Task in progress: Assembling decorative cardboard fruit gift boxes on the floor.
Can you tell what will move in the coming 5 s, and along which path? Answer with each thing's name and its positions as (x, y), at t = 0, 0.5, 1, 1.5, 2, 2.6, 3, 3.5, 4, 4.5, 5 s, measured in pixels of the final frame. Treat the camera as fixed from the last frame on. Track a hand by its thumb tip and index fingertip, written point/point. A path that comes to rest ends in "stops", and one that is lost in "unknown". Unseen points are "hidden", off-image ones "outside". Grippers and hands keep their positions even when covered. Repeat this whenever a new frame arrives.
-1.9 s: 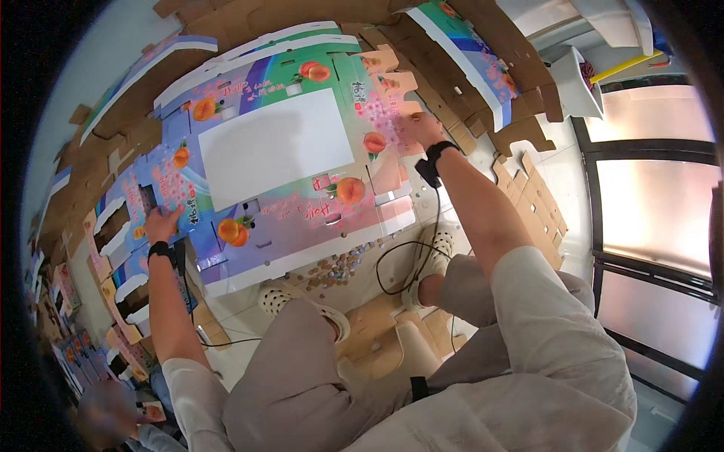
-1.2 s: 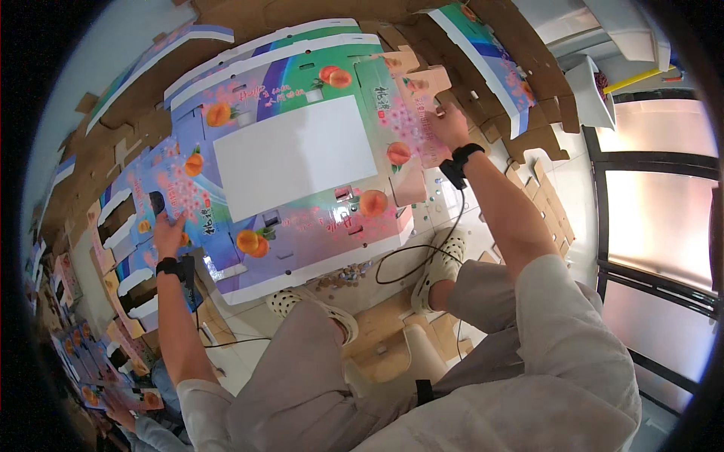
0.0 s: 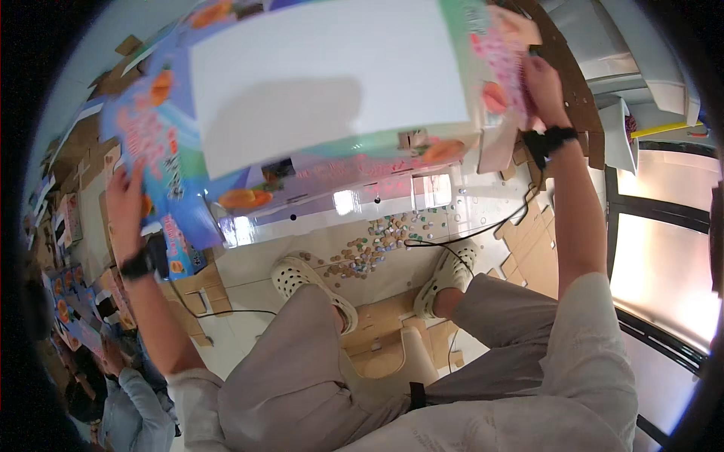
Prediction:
flat peach-print box blank with white panel: (328, 81) (320, 94) (330, 84) (339, 111) (334, 103) (327, 100) (321, 105) (321, 109) (311, 111) (327, 105) (333, 95)
left hand: (142, 163)/(133, 172) (203, 151)/(188, 146) (257, 227)/(239, 190) (291, 256)/(271, 228) (270, 250)/(252, 219) (260, 243)/(245, 205) (258, 242)/(244, 204) (257, 246)/(242, 206) (255, 247)/(244, 210) (262, 244)/(250, 207) (266, 240)/(255, 205)
right hand: (521, 54)/(524, 63) (446, 94)/(459, 77) (413, 208)/(412, 157) (441, 219)/(429, 176) (440, 217)/(426, 174) (413, 207)/(408, 178) (452, 103)/(467, 97) (451, 97)/(456, 92) (445, 101)/(451, 100) (424, 166)/(428, 151) (426, 206)/(421, 178)

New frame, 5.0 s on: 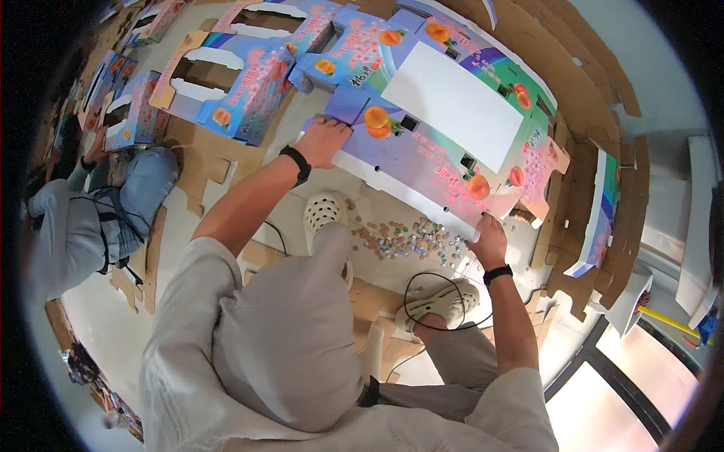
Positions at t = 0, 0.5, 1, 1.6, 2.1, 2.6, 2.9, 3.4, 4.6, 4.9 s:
flat peach-print box blank with white panel: (455, 105) (482, 116) (532, 164) outside stops
folded peach-print gift box: (221, 86) (221, 86) (221, 86) (221, 86) (229, 74) hidden (682, 353) (661, 303) (587, 300) (576, 297)
left hand: (329, 166)/(346, 132) (328, 163)/(343, 130) (320, 153)/(337, 131) (289, 114)/(282, 84) (240, 78)/(226, 63) unknown
right hand: (469, 241)/(482, 217) (465, 236)/(479, 214) (461, 236)/(475, 210) (464, 237)/(481, 208) (465, 244)/(482, 205) (658, 262)/(640, 195) (648, 381)/(669, 321) (653, 347)/(659, 318) (539, 345)/(630, 318) (554, 364)/(632, 300)

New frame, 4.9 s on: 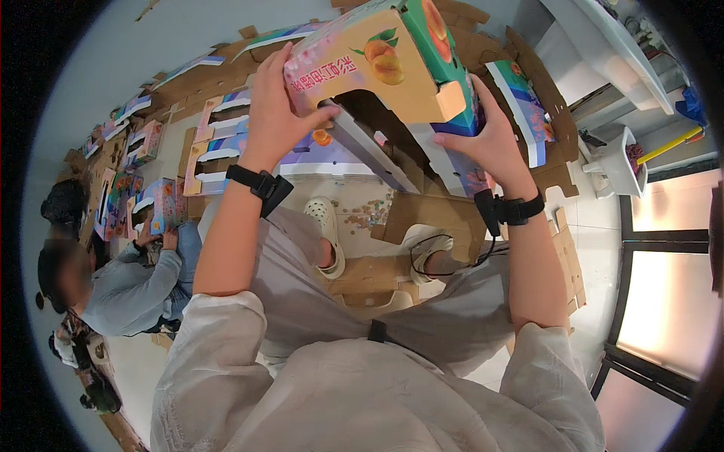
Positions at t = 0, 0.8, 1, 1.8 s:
folded peach-print gift box: (387, 96) (415, 86) (392, 87) (379, 67)
left hand: (332, 106)/(292, 49) (260, 76)/(227, 66) (296, 86)/(257, 73) (255, 82)/(250, 68)
right hand: (434, 140)/(465, 80) (459, 110)/(508, 71) (470, 99)/(495, 71) (469, 103)/(502, 87)

